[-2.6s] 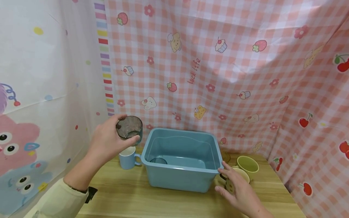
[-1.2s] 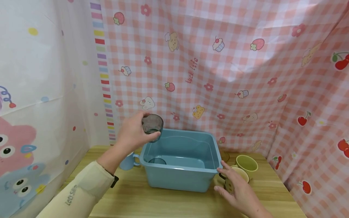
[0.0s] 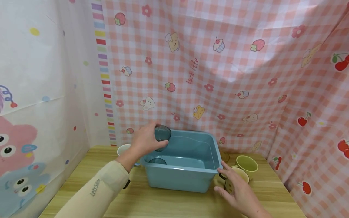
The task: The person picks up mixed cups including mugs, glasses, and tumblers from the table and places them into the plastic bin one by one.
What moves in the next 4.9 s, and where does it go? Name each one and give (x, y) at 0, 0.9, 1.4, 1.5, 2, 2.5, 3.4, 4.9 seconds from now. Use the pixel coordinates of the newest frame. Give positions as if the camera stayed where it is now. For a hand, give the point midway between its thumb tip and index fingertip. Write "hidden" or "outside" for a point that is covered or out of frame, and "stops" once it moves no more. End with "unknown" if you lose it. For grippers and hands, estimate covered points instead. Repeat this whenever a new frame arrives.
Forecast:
smoky gray glass cup: (162, 137) (163, 141) (163, 142) (162, 142) (162, 143) (162, 145) (164, 147) (165, 151)
left hand: (164, 132) (165, 135) (164, 137) (164, 137) (164, 137) (163, 140) (164, 143) (164, 146)

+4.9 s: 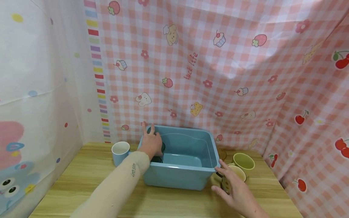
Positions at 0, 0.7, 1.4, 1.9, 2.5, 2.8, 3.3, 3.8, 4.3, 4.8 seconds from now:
left hand: (160, 144) (161, 139) (149, 129) (136, 132) (127, 145) (128, 153) (133, 157) (136, 154) (137, 151) (137, 150)

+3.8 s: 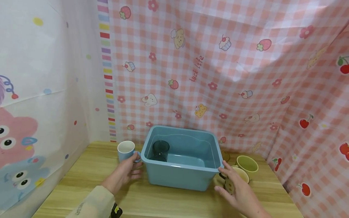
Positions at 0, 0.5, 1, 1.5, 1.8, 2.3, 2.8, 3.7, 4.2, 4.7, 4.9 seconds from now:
light blue mug with white interior: (127, 152) (126, 152) (126, 151) (124, 154) (122, 155) (117, 158) stops
left hand: (141, 153) (142, 151) (142, 149) (135, 155) (128, 158) (113, 162) (107, 162) stops

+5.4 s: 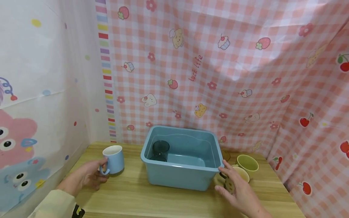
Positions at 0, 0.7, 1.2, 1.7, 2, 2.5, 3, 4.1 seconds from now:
light blue mug with white interior: (113, 159) (111, 145) (115, 133) (122, 124) (131, 121) (144, 118) (155, 121) (179, 136)
left hand: (108, 160) (105, 147) (107, 137) (115, 130) (123, 127) (136, 125) (147, 127) (169, 137)

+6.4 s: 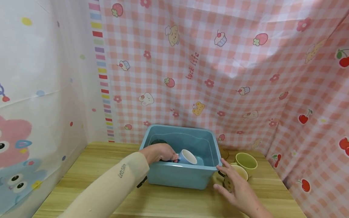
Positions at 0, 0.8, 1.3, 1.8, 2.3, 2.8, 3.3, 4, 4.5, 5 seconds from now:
light blue mug with white interior: (187, 157) (189, 162) (186, 162) (182, 162) stops
right hand: (213, 173) (213, 173) (213, 173) (213, 173) (213, 173) (213, 173) (213, 173) (216, 173) (221, 172) (218, 172)

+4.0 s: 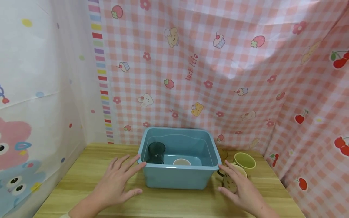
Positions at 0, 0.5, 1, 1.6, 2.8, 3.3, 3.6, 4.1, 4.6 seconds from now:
right hand: (216, 173) (220, 171) (217, 172) (218, 169) (225, 178) (241, 178) (241, 188) (237, 191) (238, 187)

